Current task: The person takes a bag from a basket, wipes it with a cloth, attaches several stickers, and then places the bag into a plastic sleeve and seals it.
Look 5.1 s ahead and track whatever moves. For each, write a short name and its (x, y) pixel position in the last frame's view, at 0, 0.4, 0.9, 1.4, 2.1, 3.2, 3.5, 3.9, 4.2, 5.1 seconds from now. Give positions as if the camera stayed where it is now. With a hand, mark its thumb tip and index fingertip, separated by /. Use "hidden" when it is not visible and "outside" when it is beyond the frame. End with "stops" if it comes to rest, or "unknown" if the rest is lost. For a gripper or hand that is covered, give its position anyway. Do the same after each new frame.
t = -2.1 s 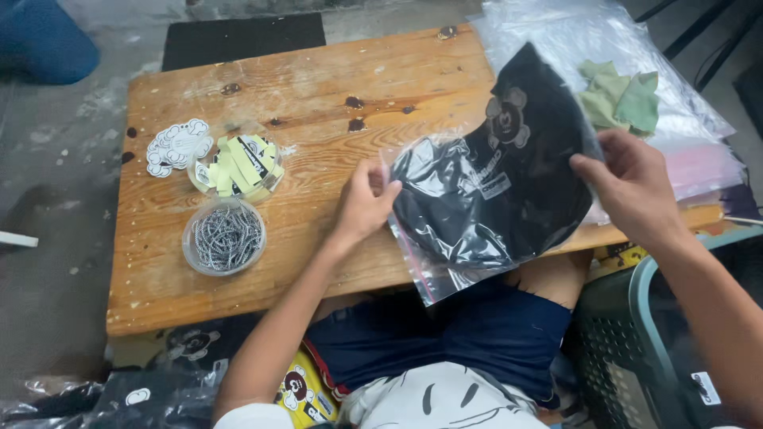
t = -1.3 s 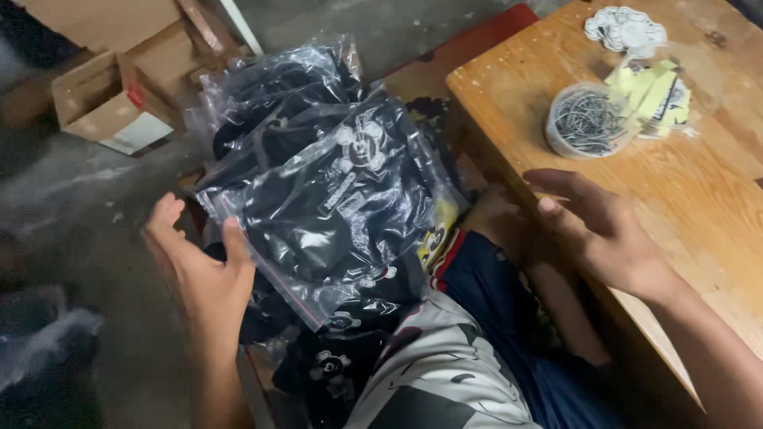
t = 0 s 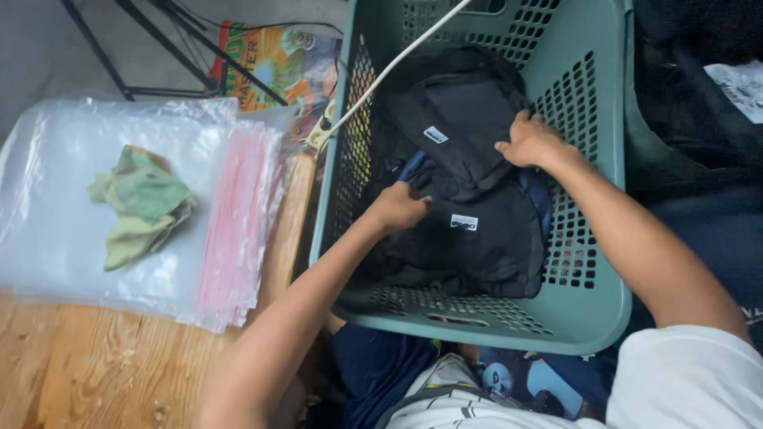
black crescent bag with white label: (463, 133) (454, 141) (452, 281) outside outside outside outside outside outside outside
green cloth: (141, 205) (141, 205) (141, 205) (141, 205) (133, 210) outside (43, 419) outside outside (94, 399)
left hand: (430, 198)/(418, 201) (435, 186)/(414, 191) (383, 368)/(371, 344) outside outside outside outside outside outside outside
right hand: (500, 144)/(528, 114) (478, 158)/(502, 160) (460, 153)/(465, 181) (182, 380)/(175, 357) (92, 276)/(71, 203) outside outside outside outside (86, 415)/outside

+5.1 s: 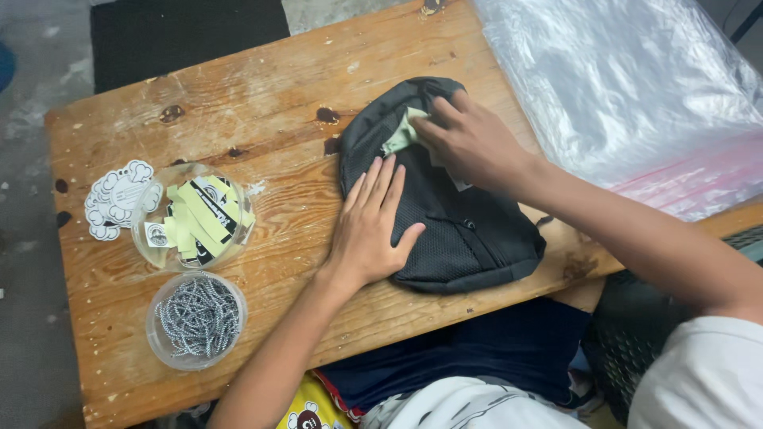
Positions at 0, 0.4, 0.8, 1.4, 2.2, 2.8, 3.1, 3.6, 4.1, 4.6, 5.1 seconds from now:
black crescent bag with white label: (439, 197) (431, 195) (434, 192) (424, 190) (433, 200) (400, 168) (397, 168) (421, 171) (414, 169) (421, 167) (425, 164)
green cloth: (407, 131) (508, 285) (435, 267) (394, 266) (447, 157) (469, 243) (501, 159) (510, 188) (509, 155) (472, 235) (459, 310)
left hand: (425, 227)/(403, 167) (423, 228)/(406, 170) (417, 219)/(405, 170) (389, 202)/(382, 158) (401, 217)/(409, 180) (408, 214)/(373, 174) (424, 242)/(409, 207) (451, 198)/(445, 216) (444, 198)/(440, 222) (450, 195)/(466, 192) (423, 229)/(428, 192)
right hand: (441, 144)/(416, 123) (533, 308)/(503, 287) (466, 299)/(437, 275) (423, 281)/(409, 263) (469, 183)/(458, 160) (484, 259)/(463, 217) (517, 172)/(503, 136) (508, 206)/(519, 170) (513, 170)/(513, 146) (467, 246)/(461, 220) (468, 303)/(442, 284)

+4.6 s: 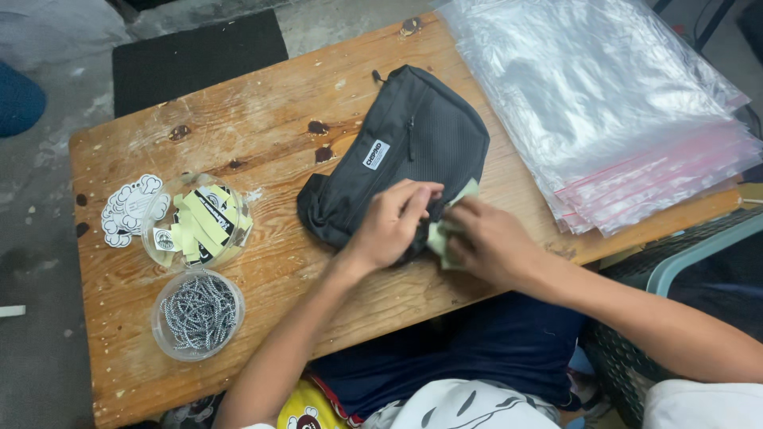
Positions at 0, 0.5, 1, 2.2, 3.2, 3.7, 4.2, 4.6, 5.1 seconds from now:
black crescent bag with white label: (399, 167) (404, 165) (403, 176) (415, 197) (407, 194) (417, 200) stops
green cloth: (451, 229) (433, 289) (430, 192) (367, 184) (441, 219) (366, 119) (475, 197) (426, 264) (493, 216)
left hand: (426, 190)/(442, 188) (405, 225)/(409, 191) (397, 221)/(406, 201) (363, 197)/(338, 174) (368, 180)/(369, 157) (401, 205)/(394, 165) (402, 208)/(398, 171) (402, 210)/(402, 171) (404, 215)/(401, 174)
right hand: (451, 242)/(444, 218) (445, 288)/(421, 272) (466, 227)/(440, 212) (383, 213)/(373, 202) (459, 220)/(432, 196) (373, 109)/(376, 104) (495, 219)/(481, 195) (437, 269)/(428, 266) (497, 210)/(490, 201)

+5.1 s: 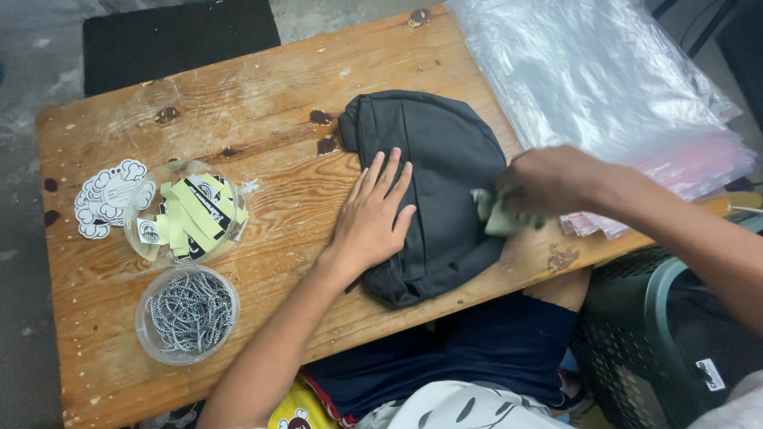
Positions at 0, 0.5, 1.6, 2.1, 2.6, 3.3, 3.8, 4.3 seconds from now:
green cloth: (501, 212) (433, 172) (419, 127) (457, 140) (374, 113) (432, 158) (399, 180) (389, 203)
left hand: (412, 209)/(410, 166) (402, 201)/(404, 163) (405, 199)/(397, 154) (400, 199)/(395, 155) (399, 199)/(392, 151) (401, 198)/(393, 154) (377, 192)/(394, 150) (358, 157)/(374, 135)
right hand: (506, 207)/(497, 197) (437, 180)/(434, 165) (444, 131)/(429, 111) (481, 146)/(482, 125) (371, 89)/(381, 75) (444, 211)/(427, 184) (424, 205)/(410, 178) (396, 205)/(407, 178)

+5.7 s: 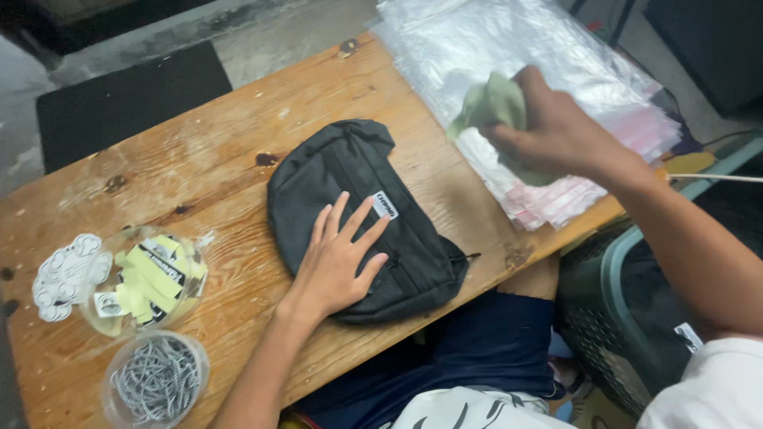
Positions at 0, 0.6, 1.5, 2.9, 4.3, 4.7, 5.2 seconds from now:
green cloth: (498, 117) (523, 90) stops
skull-and-crossbones tag: hidden hidden hidden (31, 287) (394, 226) (391, 236) (395, 241)
small metal ball chain: hidden hidden (149, 348) hidden (418, 203) (408, 224) (410, 226)
left hand: (385, 255)/(388, 219) (153, 342)/(165, 319) (60, 366)/(78, 346) outside/(22, 313) (386, 219)/(379, 201) (381, 230)/(374, 214) (386, 235)/(379, 219)
right hand: (489, 130)/(509, 102) (345, 216)/(340, 198) (154, 345)/(160, 337) (80, 286)/(70, 241) (422, 203)/(415, 196) (411, 223)/(407, 223) (416, 231)/(406, 226)

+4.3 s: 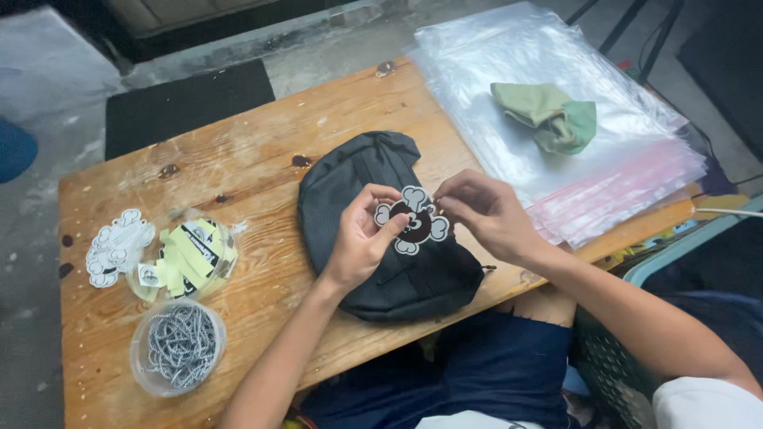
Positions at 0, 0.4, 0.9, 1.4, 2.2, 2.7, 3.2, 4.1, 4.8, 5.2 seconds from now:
skull-and-crossbones tag: (412, 222) (408, 233) (412, 238) (408, 239) (416, 246) (416, 250) (429, 256) stops
small metal ball chain: (436, 203) (426, 223) (427, 225) (425, 228) (439, 227) (442, 233) (444, 245) (459, 239) (462, 236) (463, 244)
left hand: (405, 215)/(401, 198) (400, 226)/(395, 211) (404, 231)/(399, 216) (407, 233)/(402, 218) (411, 240)/(410, 225) (411, 243)/(409, 226) (417, 259)/(429, 224) (452, 246)/(459, 230) (466, 239)/(464, 234) (460, 241)/(460, 242)
right hand: (440, 202)/(434, 196) (428, 223)/(425, 223) (433, 230)/(423, 225) (430, 239)/(422, 223) (445, 217)/(446, 215) (452, 224)/(449, 218) (453, 247)/(451, 244) (472, 238)/(466, 236) (466, 238)/(467, 226) (478, 278)/(481, 265)

